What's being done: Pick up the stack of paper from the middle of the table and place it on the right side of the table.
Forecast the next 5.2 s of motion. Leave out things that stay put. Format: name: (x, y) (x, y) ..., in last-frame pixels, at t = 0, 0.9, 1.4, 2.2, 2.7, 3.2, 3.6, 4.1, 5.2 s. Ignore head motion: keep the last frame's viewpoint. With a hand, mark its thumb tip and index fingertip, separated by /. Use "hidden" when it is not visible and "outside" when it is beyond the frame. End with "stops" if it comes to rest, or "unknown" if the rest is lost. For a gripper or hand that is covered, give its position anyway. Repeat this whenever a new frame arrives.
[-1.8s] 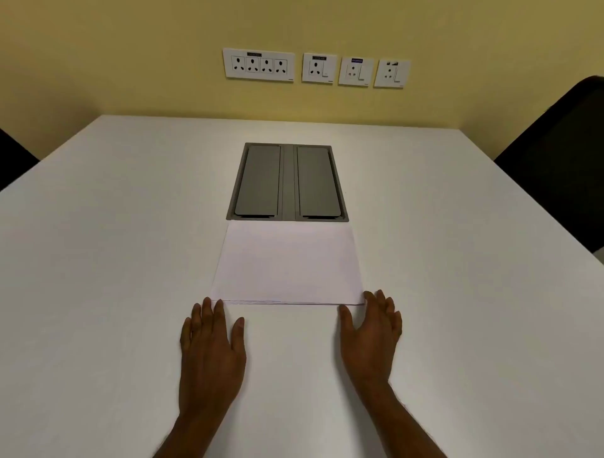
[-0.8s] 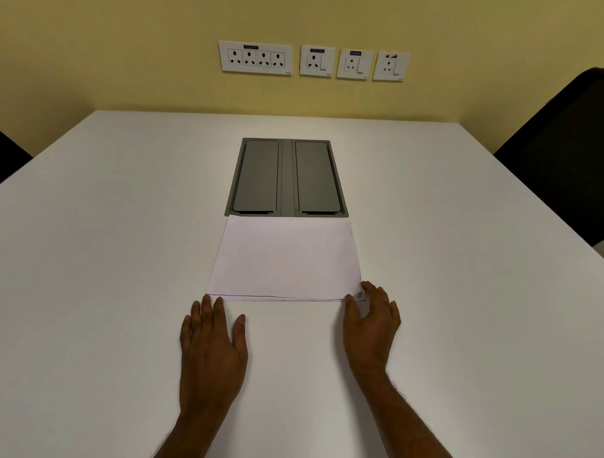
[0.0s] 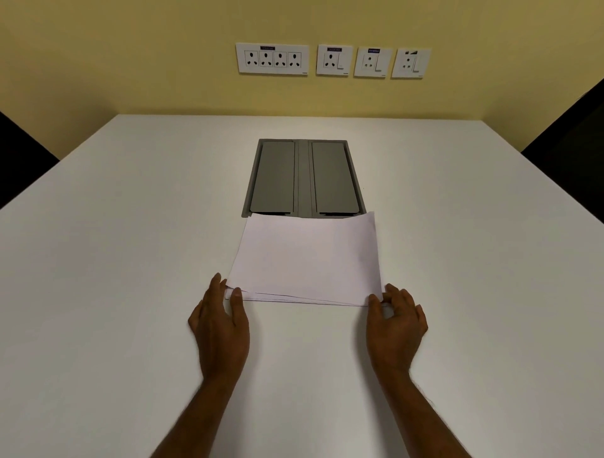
white paper sheet: (309, 258) (310, 258) (296, 262) (315, 364) outside hidden hidden hidden hidden
left hand: (236, 295)/(220, 280) (238, 280)/(234, 274) (219, 308)/(218, 304) (190, 431)/(196, 418) unknown
right hand: (376, 299)/(384, 296) (375, 299)/(382, 295) (373, 302)/(401, 292) (410, 410)/(419, 388) unknown

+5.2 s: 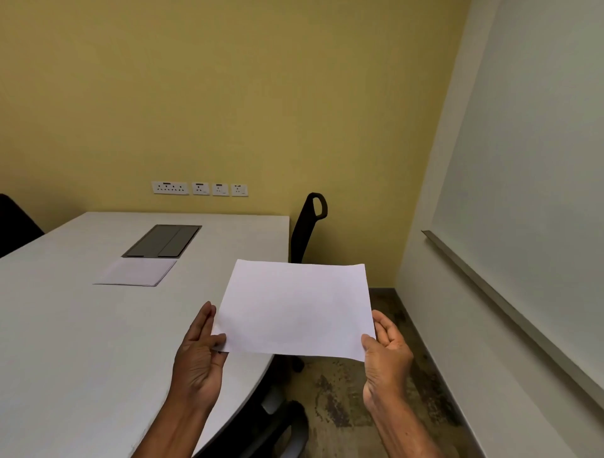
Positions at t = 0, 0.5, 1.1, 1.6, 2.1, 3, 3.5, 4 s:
white paper sheet: (296, 309) (317, 271) (297, 238) (280, 224) (257, 229) (257, 245) stops
left hand: (223, 340)/(212, 307) (265, 295)/(256, 277) (261, 250)/(250, 241) (251, 234)/(241, 227) (231, 235)/(225, 228) (231, 250)/(230, 245) (231, 257)/(236, 251) (232, 250)/(233, 241)
right hand: (360, 328)/(372, 312) (367, 279)/(373, 266) (333, 245)/(336, 235) (311, 230)/(312, 221) (284, 234)/(285, 228) (277, 249)/(279, 245) (278, 257)/(276, 252) (269, 239)/(271, 248)

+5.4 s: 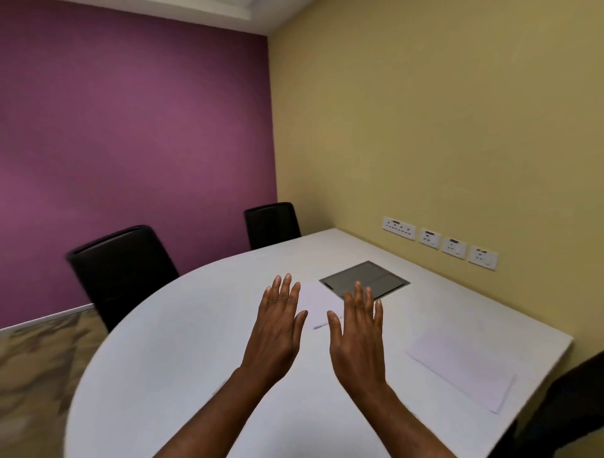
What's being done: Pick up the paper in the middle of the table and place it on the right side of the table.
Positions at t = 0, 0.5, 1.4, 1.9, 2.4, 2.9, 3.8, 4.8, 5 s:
left hand: (302, 311)/(296, 280) (129, 329)/(125, 291) outside/(8, 270) (29, 270)/(40, 247) (91, 246)/(101, 228) (111, 233)/(124, 218) (187, 247)/(199, 236) (252, 286)/(265, 285) (264, 297)/(272, 293)
right hand: (334, 313)/(346, 291) (168, 334)/(200, 304) (38, 304)/(78, 285) (50, 279)/(80, 262) (104, 254)/(130, 244) (116, 247)/(136, 240) (198, 263)/(215, 259) (273, 310)/(287, 312) (286, 320)/(300, 324)

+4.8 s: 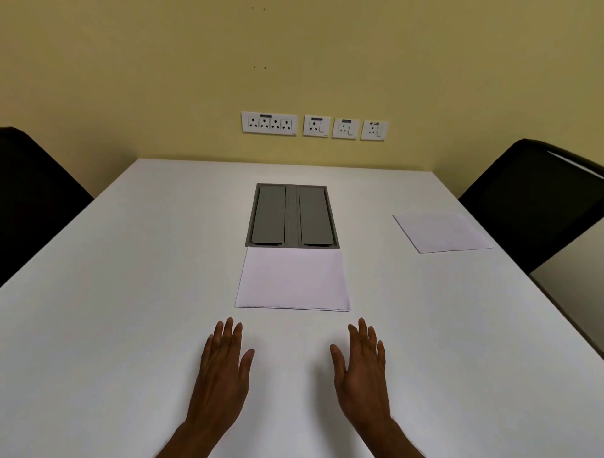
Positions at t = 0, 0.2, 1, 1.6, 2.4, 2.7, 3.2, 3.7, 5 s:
white paper sheet: (293, 279) (293, 279) (293, 279) (293, 279) (291, 278) (296, 277) (297, 279) (295, 279) (314, 310)
left hand: (249, 353)/(238, 322) (250, 342)/(237, 323) (259, 322)/(244, 305) (260, 321)/(245, 305) (259, 321)/(244, 305) (258, 321)/(244, 306) (257, 321)/(246, 304) (257, 321)/(245, 305) (247, 334)/(237, 324)
right hand: (338, 346)/(352, 323) (336, 337)/(355, 320) (338, 316)/(352, 307) (347, 313)/(348, 306) (340, 302)/(340, 303) (348, 303)/(347, 299) (344, 304)/(353, 292) (343, 304)/(347, 297) (370, 367)/(376, 361)

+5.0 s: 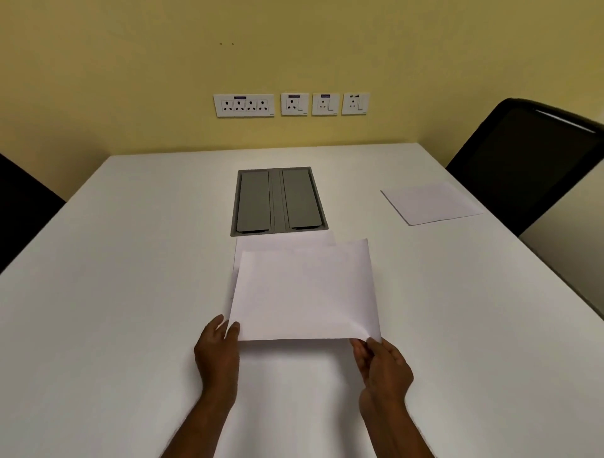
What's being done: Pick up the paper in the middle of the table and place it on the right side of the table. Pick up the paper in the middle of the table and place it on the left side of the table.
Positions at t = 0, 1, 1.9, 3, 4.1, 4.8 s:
white paper sheet: (305, 293) outside outside outside hidden hidden
left hand: (237, 325)/(226, 315) outside outside outside (188, 412)/(161, 350) (154, 376)/(130, 338)
right hand: (366, 344)/(372, 338) outside outside outside (329, 404)/(344, 347) (268, 346)/(281, 309)

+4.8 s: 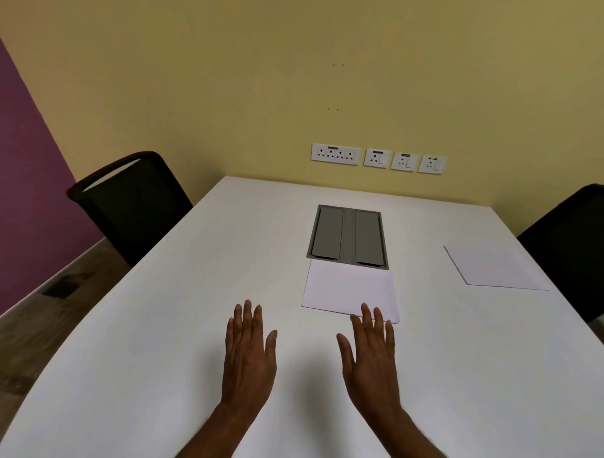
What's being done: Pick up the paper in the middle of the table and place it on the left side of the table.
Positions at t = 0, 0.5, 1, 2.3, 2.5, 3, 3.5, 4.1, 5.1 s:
white paper sheet: (351, 289) (351, 289) (351, 289) (356, 285) (353, 290) (319, 304) (249, 364) (144, 454) outside
left hand: (272, 333)/(258, 308) (302, 332)/(289, 319) (313, 328)/(298, 313) (315, 315)/(304, 301) (298, 311)/(291, 302) (261, 334)/(256, 322) (165, 440)/(159, 420) outside outside
right hand: (343, 336)/(353, 317) (387, 338)/(400, 328) (386, 325)/(406, 322) (398, 308)/(395, 303) (398, 319)/(398, 313) (372, 336)/(372, 330) (310, 400)/(314, 385) outside/(217, 450) outside

